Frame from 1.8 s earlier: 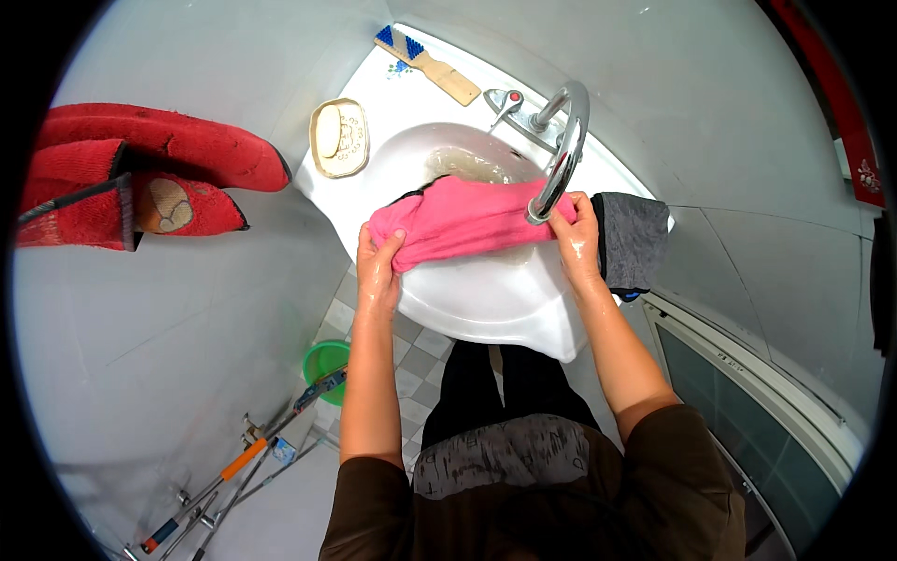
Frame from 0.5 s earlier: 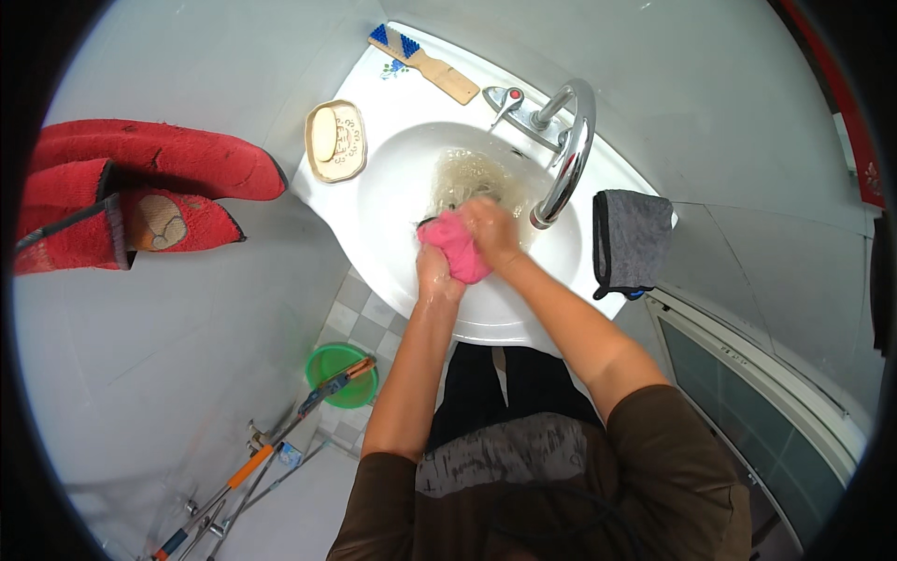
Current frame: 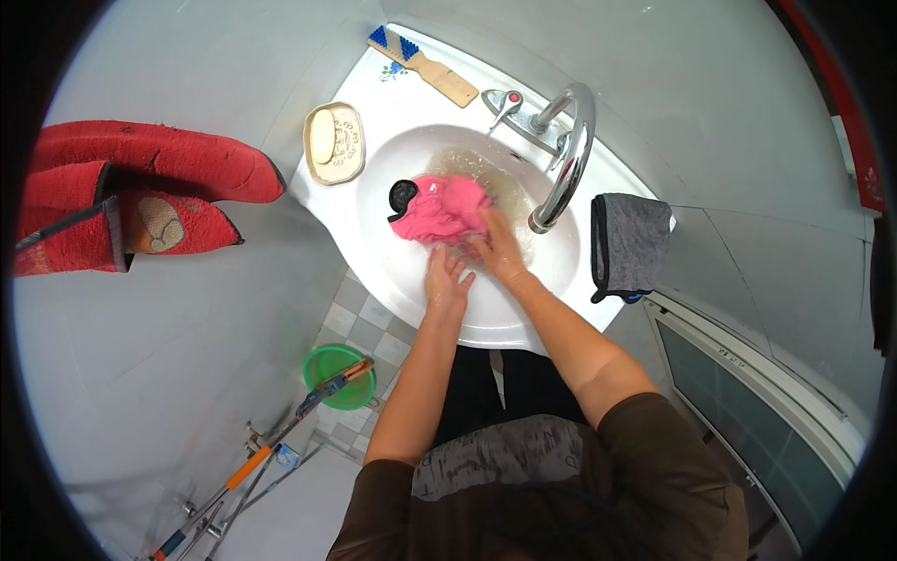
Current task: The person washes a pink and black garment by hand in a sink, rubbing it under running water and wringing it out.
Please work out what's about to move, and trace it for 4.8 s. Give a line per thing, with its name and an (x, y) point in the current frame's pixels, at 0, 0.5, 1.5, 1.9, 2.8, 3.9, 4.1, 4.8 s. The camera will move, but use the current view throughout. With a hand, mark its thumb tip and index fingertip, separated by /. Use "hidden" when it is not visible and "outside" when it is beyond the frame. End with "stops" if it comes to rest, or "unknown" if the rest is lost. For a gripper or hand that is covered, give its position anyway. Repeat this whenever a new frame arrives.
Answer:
pink and black cloth: (443, 209) (430, 230) (446, 258) (470, 239) (448, 231) (459, 229) (451, 220) (447, 219)
left hand: (433, 244)/(435, 242) (432, 222)/(447, 218) (443, 213)/(454, 211) (428, 218)/(444, 214) (429, 214)/(451, 212) (381, 217)/(376, 213) (458, 243)/(447, 204) (452, 235)/(447, 228)
right hand: (481, 230)/(487, 204) (427, 264)/(444, 262) (439, 298)/(439, 289) (481, 212)/(482, 211) (449, 268)/(452, 251) (553, 209)/(552, 192) (495, 242)/(495, 202) (477, 238)/(492, 198)

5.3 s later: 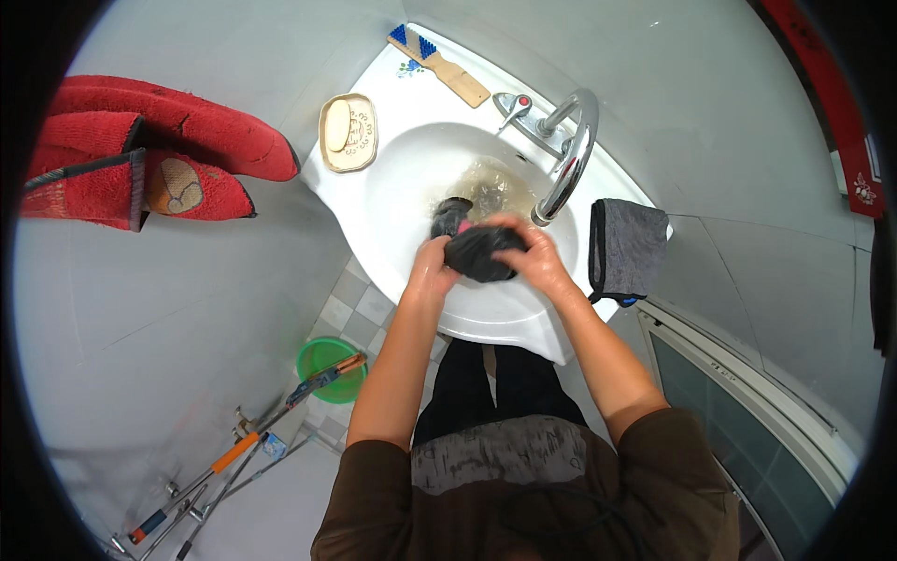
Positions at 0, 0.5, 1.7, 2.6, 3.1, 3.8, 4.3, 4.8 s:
pink and black cloth: (479, 248) (508, 243) (492, 264) (492, 265) (489, 263) (473, 243) (468, 155) (406, 227)
blue drain plug: hidden hidden hidden (481, 189) (437, 92) (427, 93) stops
left hand: (455, 233)/(462, 227) (485, 230)/(507, 231) (476, 286)/(479, 261) (478, 285)/(478, 261) (477, 285)/(477, 259) (460, 270)/(463, 240) (367, 185)/(356, 163) (354, 179)/(351, 160)
right hand: (500, 259)/(495, 226) (525, 214)/(503, 206) (502, 195)/(499, 192) (487, 192)/(489, 185) (444, 104)/(445, 93) (473, 275)/(462, 235) (459, 168)/(486, 141) (420, 240)/(402, 230)

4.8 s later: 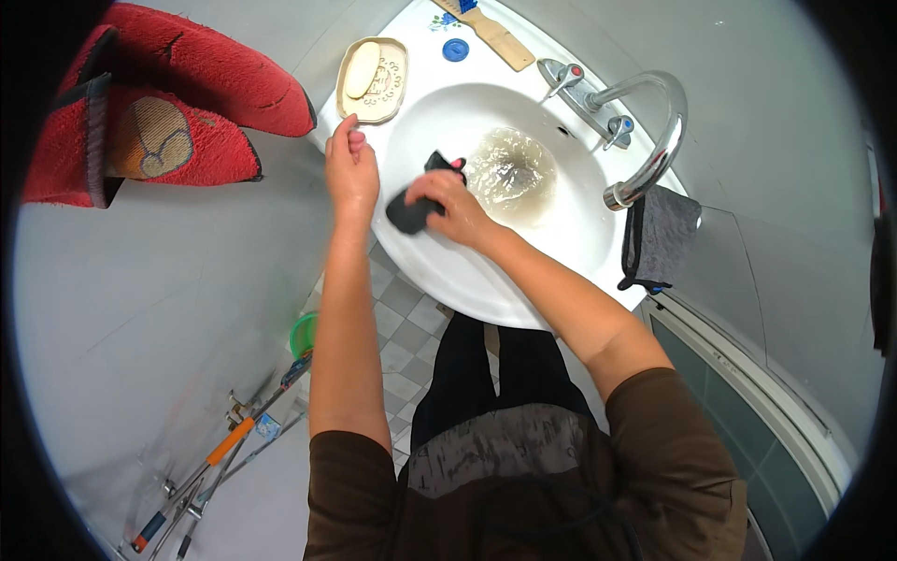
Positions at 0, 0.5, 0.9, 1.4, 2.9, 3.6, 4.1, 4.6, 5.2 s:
pink and black cloth: (421, 199) (581, 246) (546, 143) (495, 265) (548, 287) (639, 245) (641, 175) (627, 199) (601, 244)
gray cloth with black trim: (662, 237) (662, 237) (662, 237) (662, 237) (662, 237) (700, 228) (707, 242) (703, 233) (677, 211)
left hand: (362, 143)/(359, 121) (508, 271)/(520, 255) (502, 250)/(511, 236) (464, 253)/(467, 237) (544, 341)/(549, 322) (633, 297)/(652, 281) (656, 219)/(658, 185) (631, 242)/(640, 204) (585, 300)/(611, 268)
right hand: (436, 214)/(417, 202) (583, 256)/(583, 260) (569, 180)/(565, 177) (497, 267)/(479, 250) (587, 302)/(583, 303) (700, 251)/(710, 244) (707, 254)/(716, 246) (699, 254)/(712, 244) (655, 229)/(664, 214)

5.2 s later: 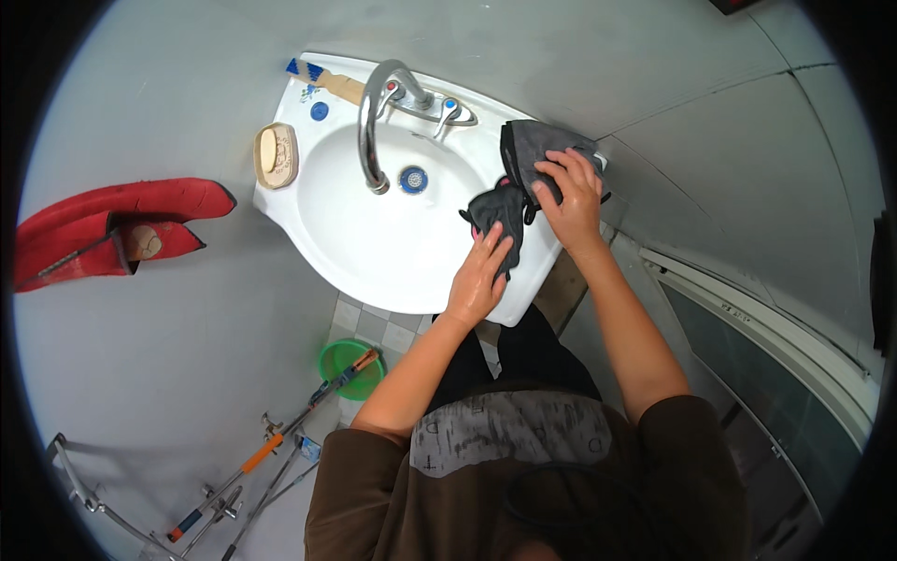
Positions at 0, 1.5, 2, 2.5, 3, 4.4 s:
pink and black cloth: (496, 219) (409, 221) (422, 230) (410, 216) (414, 231) (409, 230)
left hand: (500, 276)/(509, 239) (384, 209)/(396, 201) (393, 217)/(388, 188) (379, 242)/(386, 219) (393, 245)/(392, 227) (375, 274)/(384, 256)
right hand: (536, 186)/(539, 167) (424, 221)/(438, 205) (444, 213)/(440, 212) (438, 217)/(430, 204) (447, 236)/(430, 211) (389, 293)/(380, 277)

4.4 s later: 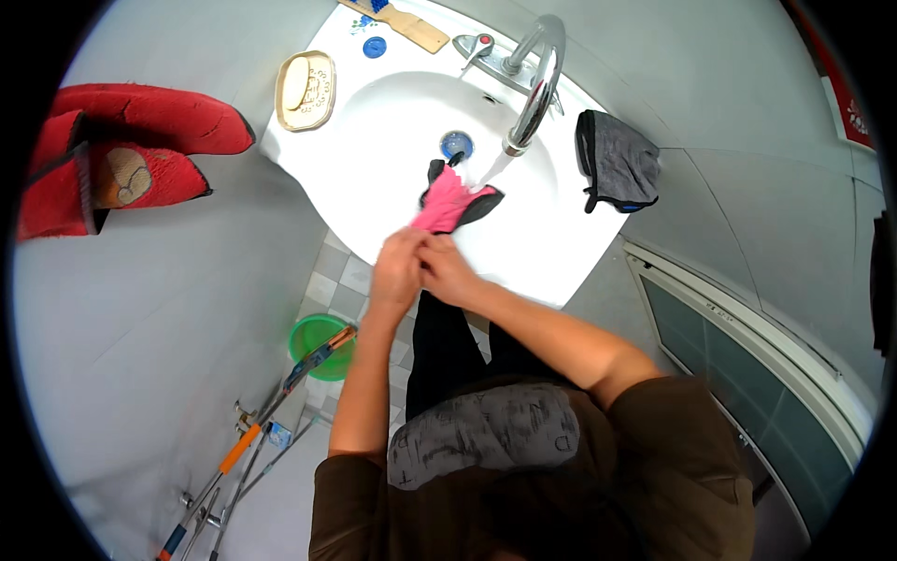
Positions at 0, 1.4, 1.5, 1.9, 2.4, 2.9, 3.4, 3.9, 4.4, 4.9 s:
pink and black cloth: (451, 202) (386, 151) (388, 139) (470, 111) (449, 201) (466, 197) (461, 201) (465, 204) (443, 187) (453, 199)
left hand: (409, 248)/(421, 229) (364, 175)/(362, 153) (373, 160)/(368, 133) (465, 153)/(458, 121) (425, 199)/(419, 189) (426, 187)/(449, 191) (447, 184)/(452, 170) (435, 177)/(453, 175) (421, 176)/(413, 161) (424, 186)/(429, 188)
right hand: (418, 271)/(409, 252) (351, 174)/(351, 152) (357, 145)/(359, 126) (453, 144)/(448, 119) (441, 217)/(452, 195) (476, 194)/(482, 185) (465, 158)/(474, 163) (480, 171)/(487, 181) (470, 179)/(459, 166) (465, 187)/(463, 172)

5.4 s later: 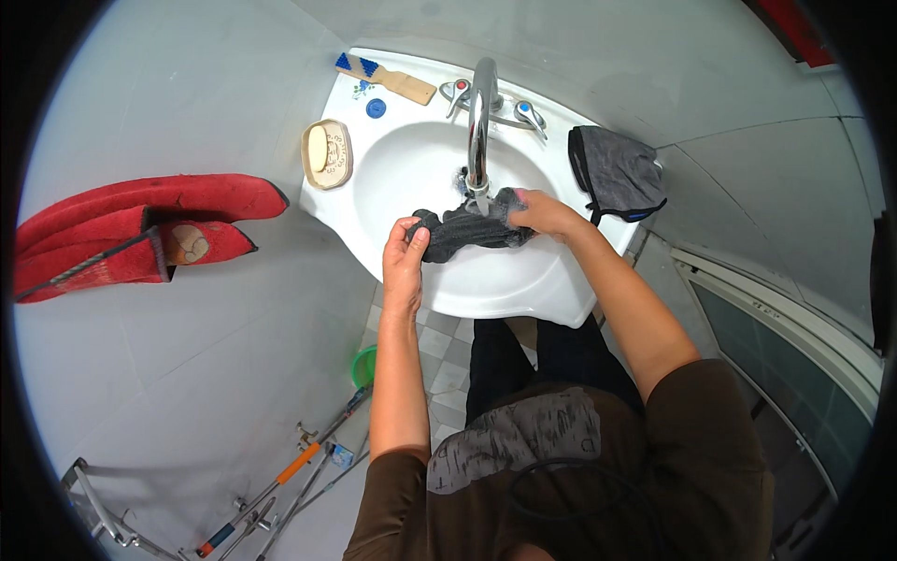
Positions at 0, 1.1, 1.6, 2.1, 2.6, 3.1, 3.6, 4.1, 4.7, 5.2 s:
pink and black cloth: (469, 227) (456, 218) (472, 230) (480, 219) (474, 218) (470, 211) (462, 230) (478, 218) (480, 197) (471, 224)
left hand: (424, 227)/(423, 221) (439, 207)/(468, 210) (456, 209)/(467, 204) (465, 231)/(458, 209) (439, 218)/(463, 224) (428, 205)/(443, 197) (441, 203)/(442, 191) (463, 218)/(449, 191) (461, 218)/(489, 227) (467, 203)/(475, 197)
right hand: (508, 222)/(509, 210) (448, 251)/(454, 241) (475, 203)/(478, 192) (475, 196)/(478, 186) (431, 263)/(445, 255) (493, 228)/(495, 194) (497, 201)/(497, 200) (502, 189)/(505, 177) (483, 223)/(487, 206) (472, 188)/(482, 191)

